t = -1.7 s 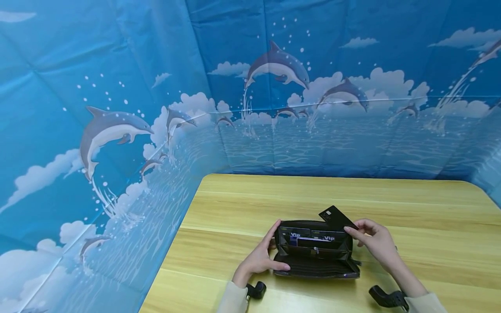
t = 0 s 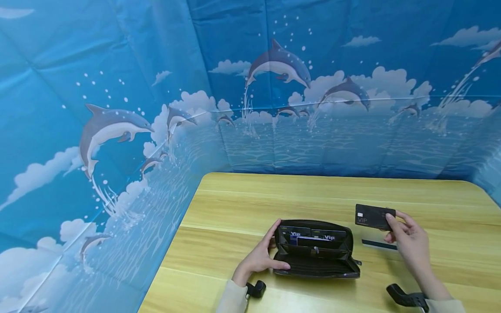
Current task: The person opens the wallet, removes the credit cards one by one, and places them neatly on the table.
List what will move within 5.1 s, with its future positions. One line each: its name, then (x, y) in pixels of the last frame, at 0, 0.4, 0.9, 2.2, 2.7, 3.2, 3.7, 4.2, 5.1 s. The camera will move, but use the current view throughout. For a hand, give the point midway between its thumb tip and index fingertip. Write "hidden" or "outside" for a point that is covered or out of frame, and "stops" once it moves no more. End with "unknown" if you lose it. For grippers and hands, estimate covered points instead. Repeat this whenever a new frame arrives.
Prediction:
plain black chip card: (375, 217) (390, 223) (407, 235) (420, 244) stops
right hand: (395, 213) (410, 218) (427, 233) (448, 244) stops

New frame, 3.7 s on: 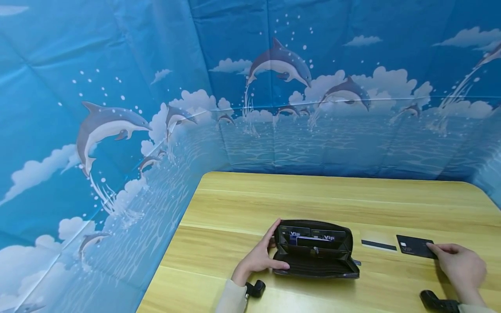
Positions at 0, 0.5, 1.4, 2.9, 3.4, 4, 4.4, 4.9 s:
right hand: (442, 248) (443, 247) (444, 246) (326, 219) (309, 230) stops

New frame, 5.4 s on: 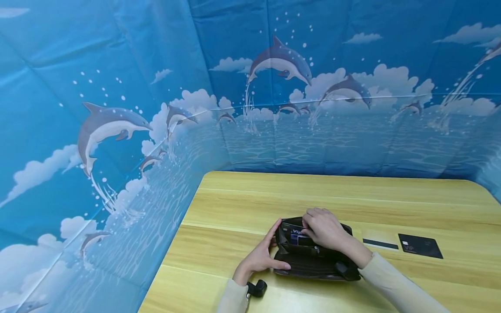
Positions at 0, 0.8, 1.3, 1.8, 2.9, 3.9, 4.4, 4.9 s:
dark card with large Vip lettering: (296, 231) (297, 228) (298, 225) (298, 224) (301, 222) (307, 217) (310, 212) (324, 202)
right hand: (312, 231) (313, 228) (313, 224) (312, 223) (316, 219) (320, 210) (324, 207) (342, 204)

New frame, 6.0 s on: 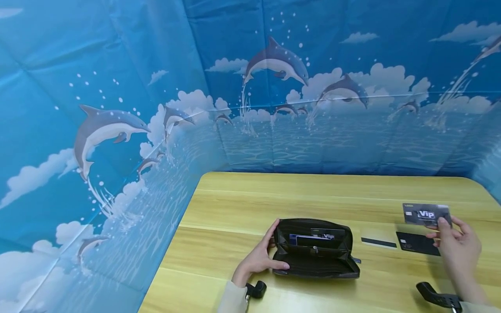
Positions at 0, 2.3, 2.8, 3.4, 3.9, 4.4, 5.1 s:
dark card with large Vip lettering: (427, 215) (469, 248) stops
right hand: (450, 216) (500, 257) (496, 260) (496, 260) (497, 257) (497, 245) (375, 209)

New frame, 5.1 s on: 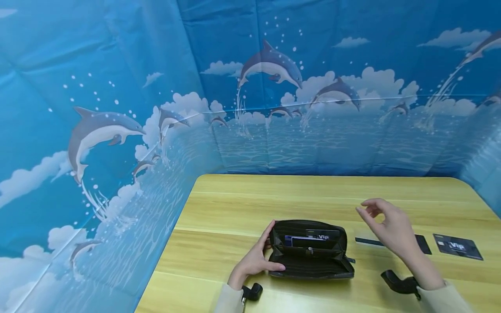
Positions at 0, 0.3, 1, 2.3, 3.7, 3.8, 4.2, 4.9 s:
dark card with large Vip lettering: (322, 236) (322, 236) (321, 235) (321, 235) (323, 233) (323, 233) (324, 233) (328, 227)
right hand: (367, 208) (333, 224) (327, 233) (333, 235) (332, 233) (333, 234) (335, 235) (341, 231)

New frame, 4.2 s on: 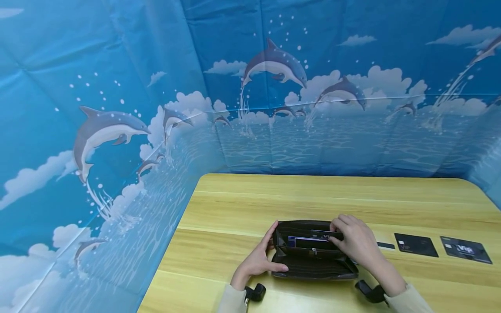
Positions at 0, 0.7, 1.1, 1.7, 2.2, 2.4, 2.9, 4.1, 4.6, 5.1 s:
dark card with large Vip lettering: (327, 235) (331, 229) (333, 227) (335, 221) (340, 219) (343, 220) (361, 218) (382, 249) (383, 260) (382, 263)
right hand: (339, 236) (345, 233) (348, 233) (352, 229) (356, 226) (362, 224) (380, 218) (405, 243) (406, 252) (405, 255)

